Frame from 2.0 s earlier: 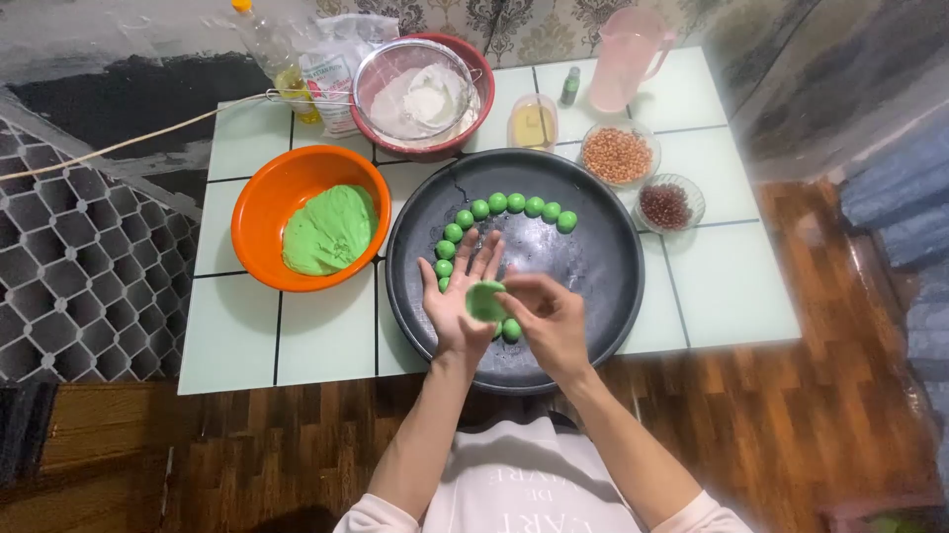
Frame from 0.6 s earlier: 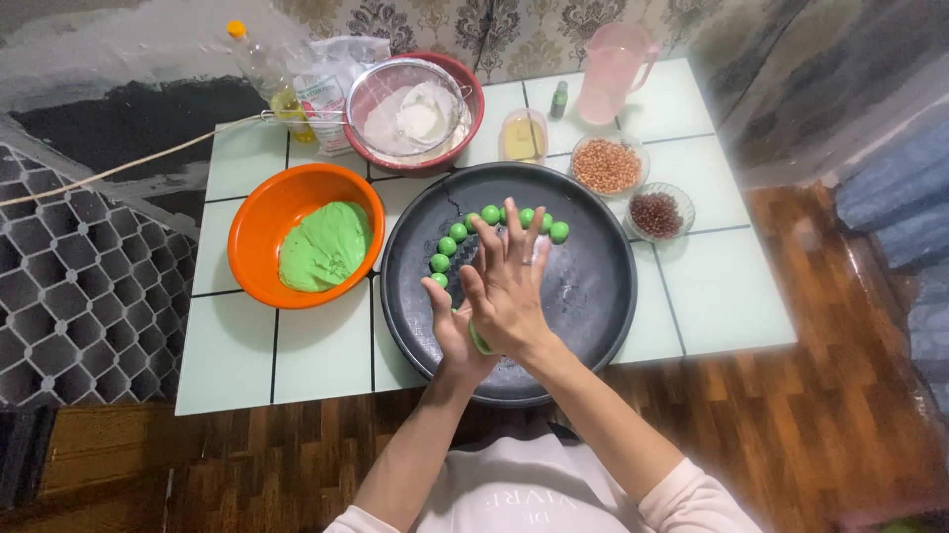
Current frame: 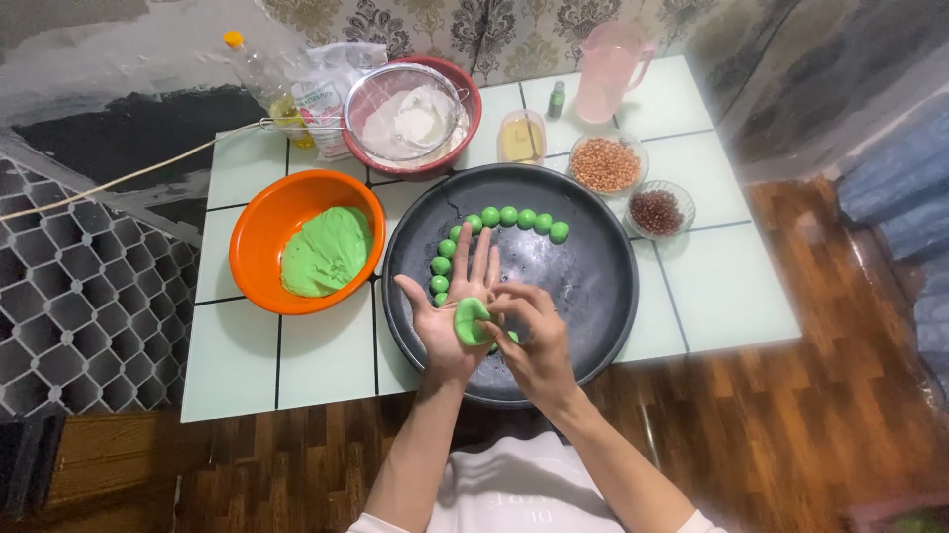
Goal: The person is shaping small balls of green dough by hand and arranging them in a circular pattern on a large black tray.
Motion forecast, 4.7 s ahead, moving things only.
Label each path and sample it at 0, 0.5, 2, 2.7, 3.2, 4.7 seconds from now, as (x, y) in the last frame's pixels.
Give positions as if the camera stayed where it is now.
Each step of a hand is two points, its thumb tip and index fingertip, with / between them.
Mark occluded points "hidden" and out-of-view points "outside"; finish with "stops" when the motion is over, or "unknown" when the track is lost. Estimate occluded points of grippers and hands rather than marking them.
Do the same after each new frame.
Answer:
piece of green dough: (472, 321) (533, 307) (467, 334) (448, 312) (464, 314) (464, 271)
left hand: (392, 276)/(464, 224) (531, 306)/(533, 287) (408, 275)/(476, 243) (382, 258)/(441, 215) (399, 257)/(465, 211) (404, 233)/(460, 198)
right hand: (481, 324)/(483, 306) (532, 302)/(544, 268) (462, 253)/(463, 221) (456, 262)/(451, 224) (457, 219)/(468, 175) (623, 201)/(616, 193)

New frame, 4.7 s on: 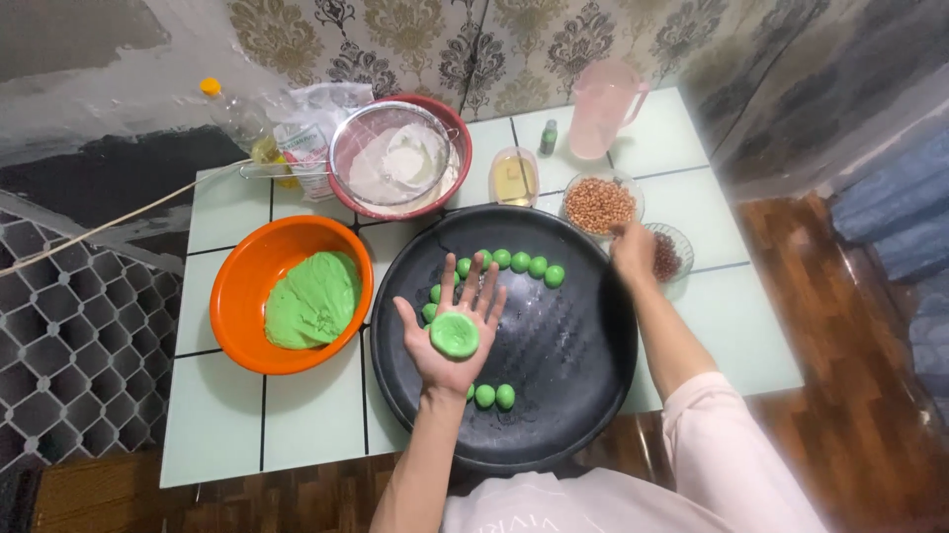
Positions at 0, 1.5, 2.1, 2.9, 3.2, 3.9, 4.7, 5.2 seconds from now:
piece of green dough: (454, 335) (444, 345) (469, 360) (473, 369) (471, 364) (435, 378) (445, 369) (446, 382)
pinch of peanuts: hidden hidden hidden (467, 373) (471, 362) (435, 377) (448, 366) hidden
left hand: (389, 297)/(449, 255) (384, 305)/(437, 269) (420, 316)/(471, 283) (426, 320)/(477, 289) (416, 324)/(470, 287) (384, 341)/(429, 304) (391, 330)/(442, 288) (400, 344)/(455, 303)
right hand: (617, 236)/(610, 227) (521, 294)/(506, 285) (486, 364)/(470, 360) (489, 368)/(460, 370) (482, 359)/(462, 356) (618, 211)/(621, 199) (457, 387)/(454, 383) (457, 388)/(453, 387)

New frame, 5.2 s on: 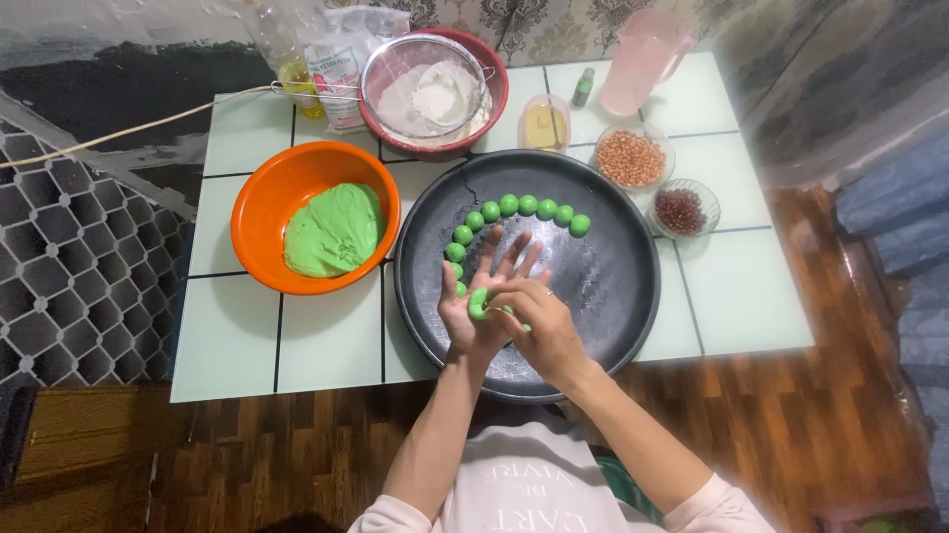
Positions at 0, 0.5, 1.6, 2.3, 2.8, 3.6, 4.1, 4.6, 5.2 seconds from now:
piece of green dough: (482, 303) (487, 314) (474, 320) (499, 339) (487, 319) (485, 318) (478, 321) (478, 324) (487, 328)
left hand: (439, 263)/(495, 229) (439, 264)/(494, 233) (431, 264)/(497, 244) (466, 265)/(550, 267) (429, 261)/(512, 251) (439, 257)/(513, 246) (429, 262)/(502, 248) (432, 265)/(505, 252) (443, 265)/(516, 251)
right hand: (493, 310)/(490, 307) (484, 329)/(480, 293) (499, 334)/(467, 331) (521, 339)/(488, 326) (503, 329)/(488, 323) (515, 317)/(489, 315) (499, 325)/(470, 323) (505, 324)/(481, 325) (498, 329)/(487, 325)

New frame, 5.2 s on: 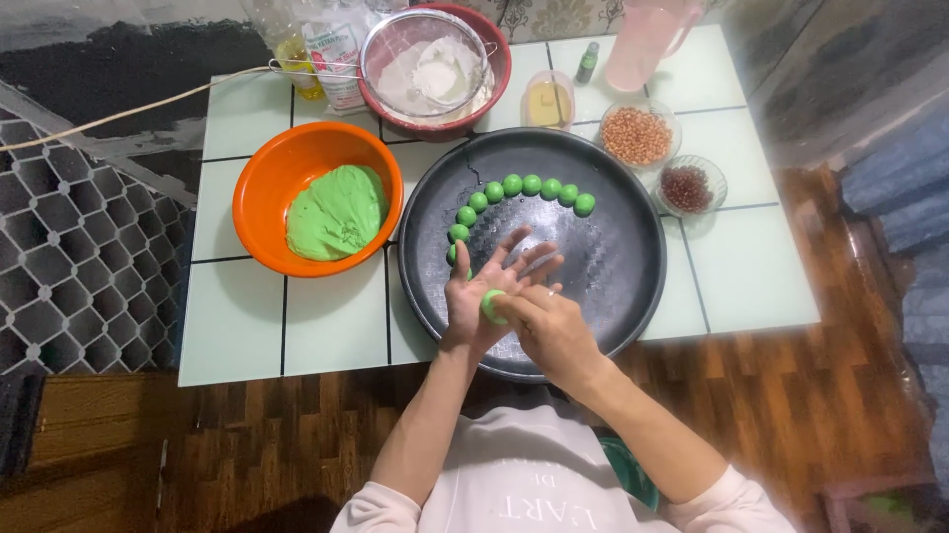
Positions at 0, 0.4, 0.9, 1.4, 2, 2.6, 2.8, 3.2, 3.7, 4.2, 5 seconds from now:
piece of green dough: (494, 306) (489, 307) (488, 308) (489, 313) (488, 310) (496, 304) (499, 310) (498, 308) (494, 311) (496, 307) (521, 312)
left hand: (449, 243)/(522, 229) (443, 244)/(516, 231) (442, 243)/(519, 229) (449, 243)/(523, 236) (443, 246)/(516, 232) (445, 244)/(516, 227) (453, 246)/(523, 227) (450, 246)/(522, 227) (445, 248)/(512, 225) (447, 249)/(510, 226) (476, 247)/(546, 229)
right hand: (505, 307)/(493, 303) (526, 309)/(488, 301) (522, 303)/(497, 307) (501, 309)/(480, 302) (506, 299)/(486, 302) (516, 300)/(503, 285) (506, 309)/(504, 301) (506, 309)/(496, 305) (500, 311)/(496, 302) (511, 314)/(497, 309) (536, 307)/(529, 301)

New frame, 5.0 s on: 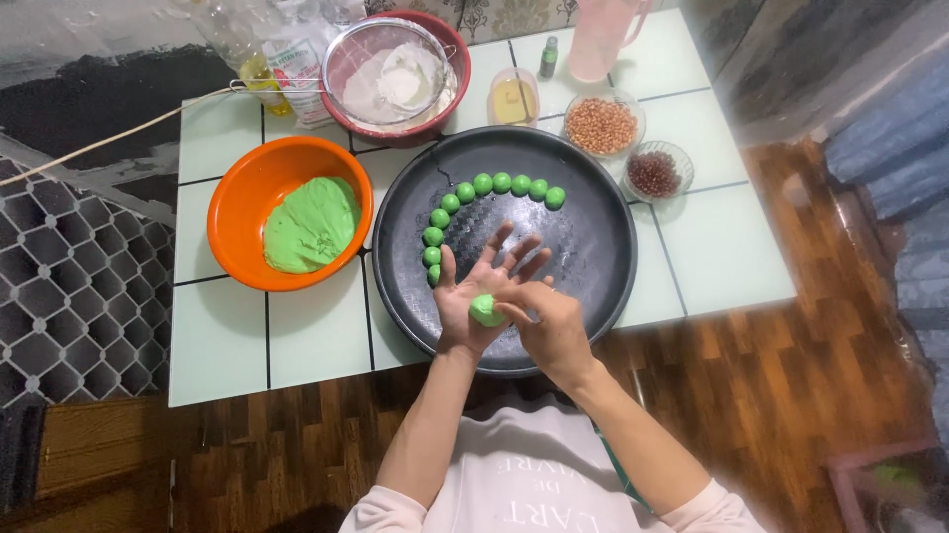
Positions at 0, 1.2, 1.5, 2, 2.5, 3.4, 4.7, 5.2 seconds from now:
piece of green dough: (485, 309) (459, 297) (452, 292) (426, 271) (434, 267) (437, 271) (466, 292) (461, 289)
left hand: (436, 249)/(506, 226) (413, 240)/(472, 216) (407, 239)/(461, 214) (371, 220)/(429, 186) (377, 213)/(435, 180) (370, 218)/(436, 178) (417, 239)/(450, 201) (413, 256)/(447, 208)
right hand: (499, 304)/(490, 298) (487, 295)/(475, 298) (473, 292)/(461, 292) (444, 286)/(419, 264) (458, 272)/(448, 265) (462, 273)/(451, 261) (447, 287)/(453, 218) (442, 351)/(435, 255)

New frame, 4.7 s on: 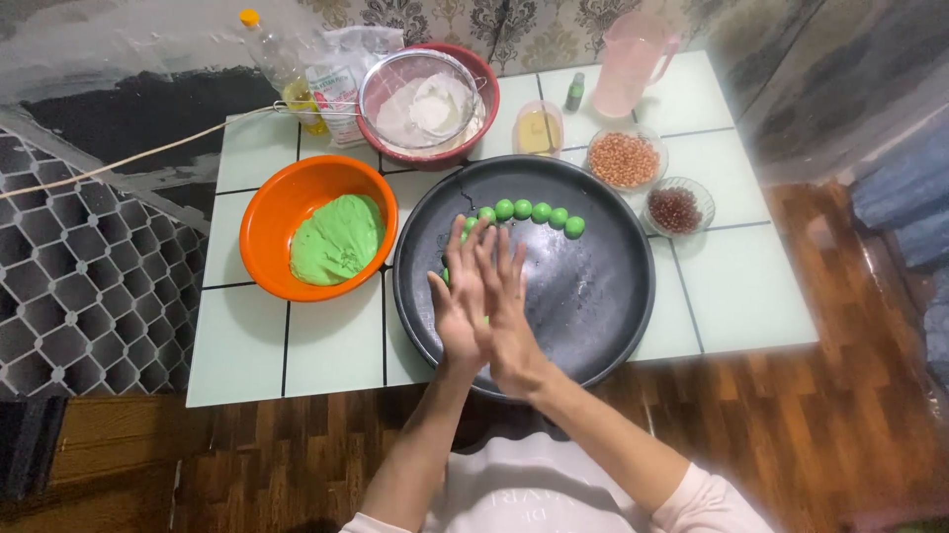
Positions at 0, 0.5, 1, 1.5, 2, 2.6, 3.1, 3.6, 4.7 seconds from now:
piece of green dough: (486, 318) (481, 315) (476, 312) (472, 309) (483, 306) (478, 306) (485, 306) (493, 303) (467, 303)
left hand: (441, 263)/(476, 228) (437, 280)/(473, 235) (455, 273)/(499, 241) (421, 256)/(472, 229) (438, 253)/(489, 233) (443, 257)/(484, 240) (453, 256)/(492, 243) (463, 253)/(508, 243) (452, 260)/(460, 230)
right hand: (470, 313)/(479, 246) (462, 377)/(462, 283) (488, 301)/(502, 225) (490, 319)/(484, 305) (492, 303)/(484, 299) (487, 304)/(481, 298) (494, 303)/(485, 290) (514, 295)/(501, 295) (503, 309)/(497, 291)

